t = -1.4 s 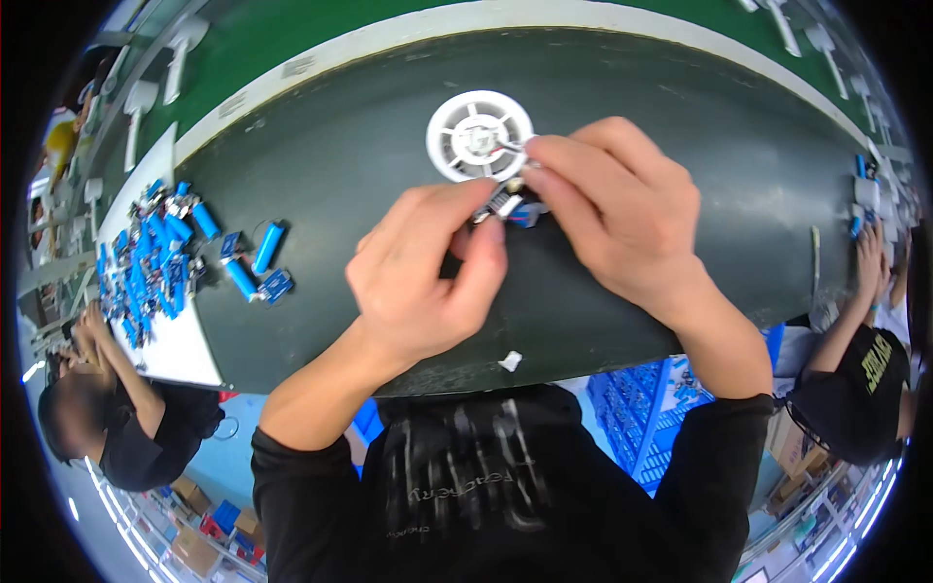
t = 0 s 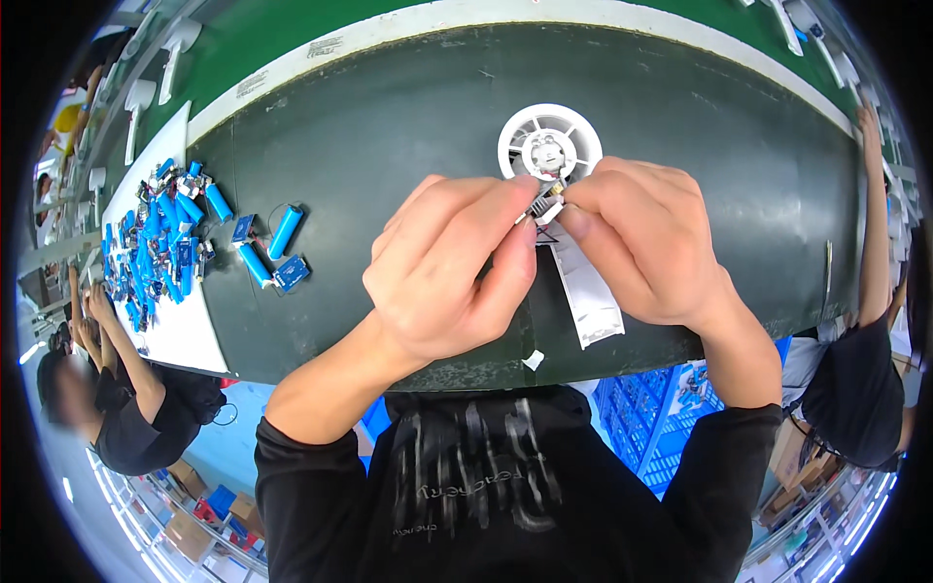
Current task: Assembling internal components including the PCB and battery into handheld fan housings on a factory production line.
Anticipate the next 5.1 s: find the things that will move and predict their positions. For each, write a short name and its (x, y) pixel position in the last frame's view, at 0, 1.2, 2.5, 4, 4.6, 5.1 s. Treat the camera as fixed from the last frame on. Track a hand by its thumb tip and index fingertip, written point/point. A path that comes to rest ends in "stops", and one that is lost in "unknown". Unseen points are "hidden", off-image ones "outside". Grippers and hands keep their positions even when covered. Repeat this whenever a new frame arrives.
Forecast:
white handheld fan housing: (566, 219) (573, 225) (571, 240) (568, 272) (553, 239) (557, 255)
circuit board with blue battery: (545, 206) (546, 228) (551, 245) (559, 278) (540, 246) (547, 270)
left hand: (512, 215)/(526, 184) (520, 238)/(533, 208) (517, 258)/(535, 223) (517, 293)/(542, 259) (505, 260)/(524, 226) (506, 271)/(536, 236)
right hand: (571, 218)/(572, 205) (577, 231)/(589, 231) (577, 251)/(583, 241) (578, 287)/(598, 283) (566, 253)/(567, 233) (571, 267)/(580, 263)

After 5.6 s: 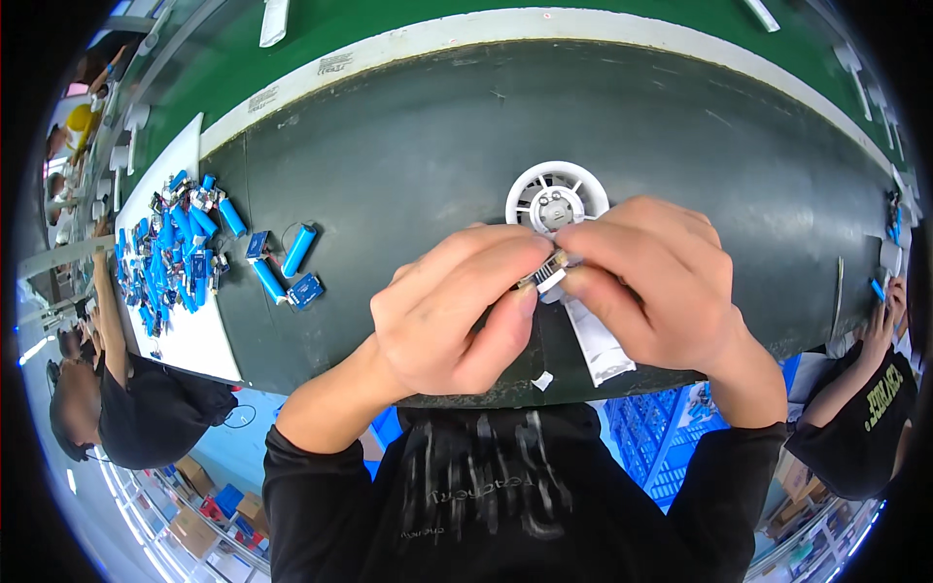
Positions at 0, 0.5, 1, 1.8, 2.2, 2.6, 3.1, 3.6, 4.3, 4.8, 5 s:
white handheld fan housing: (571, 262) (573, 258) (573, 271) (561, 271) (557, 266) (552, 273) (556, 278) (537, 230) outside outside outside
circuit board with blue battery: (548, 275) (543, 292) (539, 302) (537, 313) (532, 307) (508, 292) (515, 271) (496, 178) outside outside outside
left hand: (518, 286)/(534, 247) (523, 302)/(525, 277) (504, 301)/(536, 266) (504, 314)/(535, 284) (505, 317)/(527, 284) (491, 293)/(511, 261) (507, 284)/(525, 250) (472, 188)/(482, 173) outside outside outside
right hand: (573, 267)/(572, 239) (579, 277)/(567, 250) (576, 297)/(573, 270) (572, 296)/(563, 272) (568, 294)/(570, 272) (559, 289)/(558, 261) (561, 277)/(562, 264) (535, 251)/(571, 247) outside outside outside

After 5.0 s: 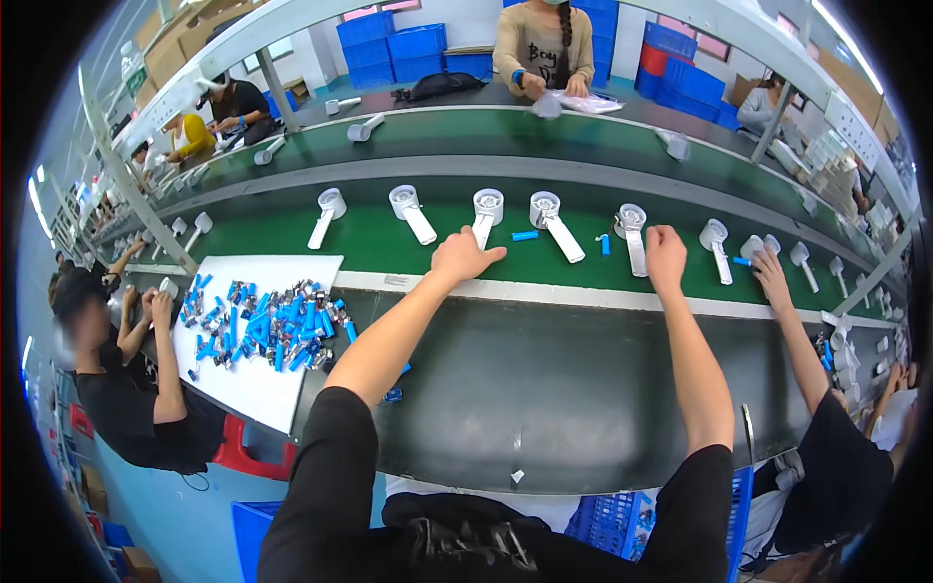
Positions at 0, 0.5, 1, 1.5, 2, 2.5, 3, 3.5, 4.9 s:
white handheld fan housing: (485, 217) (497, 331) (496, 379) (505, 379) (503, 380) stops
circuit board with blue battery: (381, 366) (381, 366) (381, 366) (387, 357) (473, 379) (459, 390) (465, 383) (473, 400) (470, 365)
left hand: (494, 253)/(467, 240) (504, 376)/(477, 362) (417, 372)/(405, 362) (369, 351)/(366, 341) (456, 349)/(468, 348) (455, 366)/(472, 372) (457, 370)/(474, 370) (466, 400)/(467, 389) (459, 364)/(463, 350)
right hand: (650, 228)/(652, 231) (520, 329)/(507, 310) (513, 397)/(500, 380) (503, 385)/(502, 379) (506, 377)/(506, 370) (497, 372)/(502, 365) (489, 386)/(488, 378) (486, 390)/(484, 381) (503, 375)/(505, 369)

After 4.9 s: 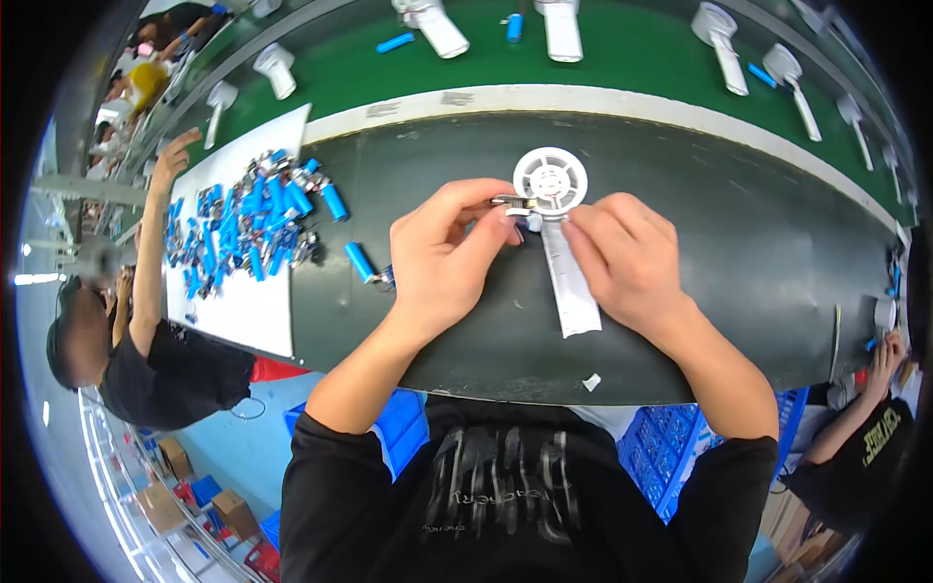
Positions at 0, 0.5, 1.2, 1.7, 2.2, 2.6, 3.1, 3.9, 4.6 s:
white handheld fan housing: (561, 236) (563, 236) (563, 236) (564, 239) (562, 241) (564, 242) (566, 249) (563, 267) (560, 270)
circuit board with blue battery: (519, 216) (531, 263) (534, 253) (543, 258) (531, 255) (543, 256) (541, 264) (537, 282) (538, 295)
left hand: (501, 218)/(505, 194) (528, 265)/(531, 235) (525, 263)/(538, 230) (531, 269)/(542, 231) (521, 262)/(530, 224) (529, 268)/(537, 230) (526, 274)/(539, 239) (524, 288)/(535, 262) (524, 300)/(538, 269)
right hand: (573, 229)/(576, 222) (561, 251)/(562, 237) (560, 256)/(563, 250) (563, 264)/(568, 251) (564, 264)/(566, 253) (565, 259)/(575, 255) (565, 271)/(570, 263) (561, 293)/(568, 285) (565, 303)/(572, 287)

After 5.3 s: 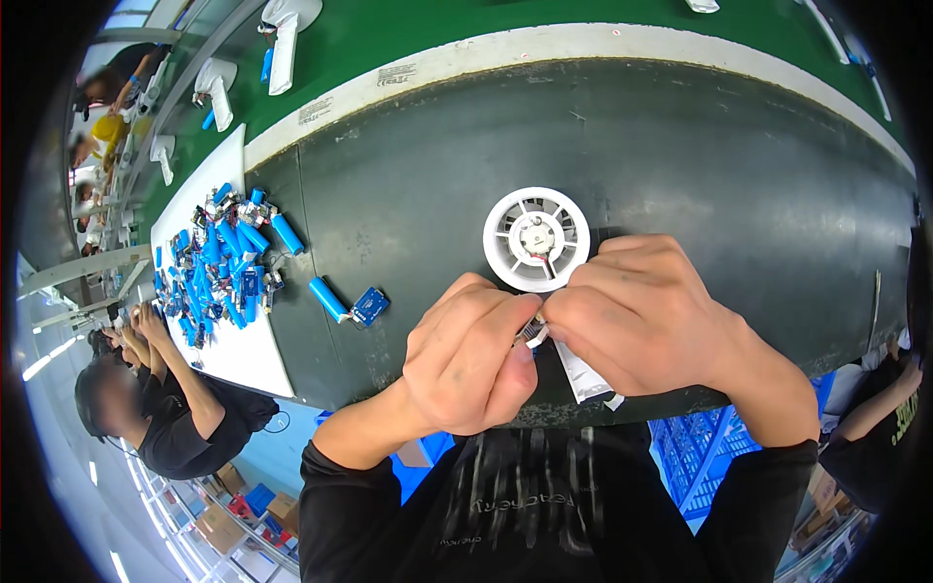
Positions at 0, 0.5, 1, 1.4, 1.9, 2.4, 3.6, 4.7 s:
white handheld fan housing: (557, 291) (558, 304) (557, 306) (554, 303) (548, 303) (543, 307) (541, 307) (536, 121)
circuit board with blue battery: (532, 332) (539, 348) (535, 344) (522, 343) (515, 350) (513, 362) (527, 348) (476, 151)
left hand: (521, 334)/(527, 298) (514, 350)/(530, 313) (516, 348)/(532, 313) (513, 346)/(524, 308) (505, 349)/(517, 308) (501, 360)/(517, 317) (505, 350)/(517, 307) (423, 90)/(447, 94)
right hand: (571, 327)/(576, 317) (578, 344)/(581, 332) (577, 342)/(580, 330) (577, 341)/(581, 330) (567, 341)/(572, 339) (561, 350)/(568, 327) (546, 338)/(556, 330) (547, 141)/(549, 164)

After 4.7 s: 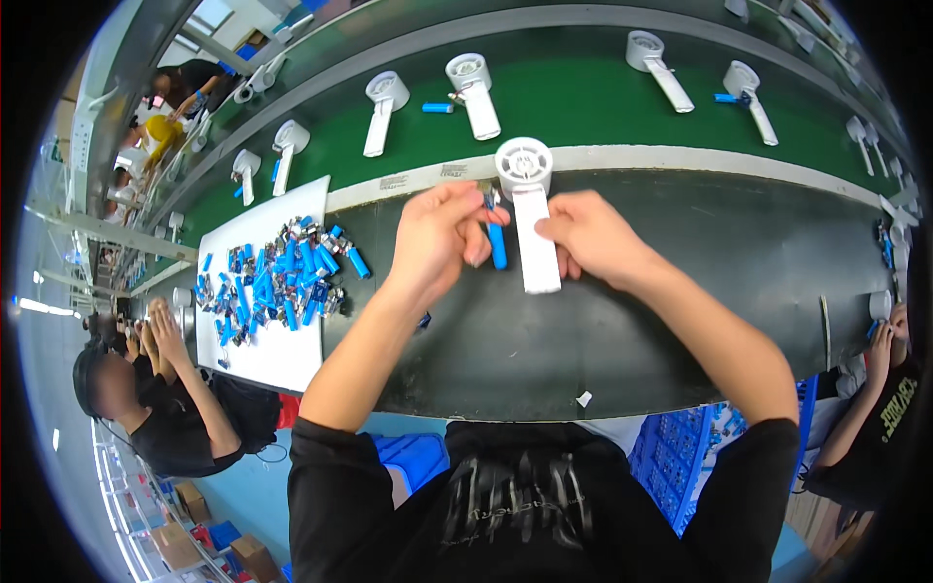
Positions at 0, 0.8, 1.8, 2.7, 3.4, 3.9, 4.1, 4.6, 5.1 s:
white handheld fan housing: (531, 211) (517, 79) stops
circuit board with blue battery: (494, 230) (510, 99) stops
white handheld fan housing: (656, 69) (642, 52) (574, 289) (551, 293) (571, 274) (569, 275) (571, 275) (574, 274) (579, 260)
circuit board with blue battery: (424, 321) (424, 321) (424, 321) (501, 309) (514, 292) (495, 284) (497, 284) (502, 294) (514, 270)
left hand: (472, 187)/(484, 191) (476, 116)/(478, 114) (411, 301)/(398, 281) (493, 277)/(515, 287) (520, 308)/(525, 281) (476, 276)/(479, 255) (477, 279)/(484, 258) (475, 294)/(479, 278) (488, 276)/(486, 253)
right hand: (537, 223)/(538, 238) (613, 69)/(627, 71) (617, 324)/(620, 305) (570, 286)/(575, 279) (581, 298)/(577, 287) (582, 289)/(581, 278) (586, 285)/(585, 277) (589, 280)/(587, 276) (608, 248)/(612, 246)

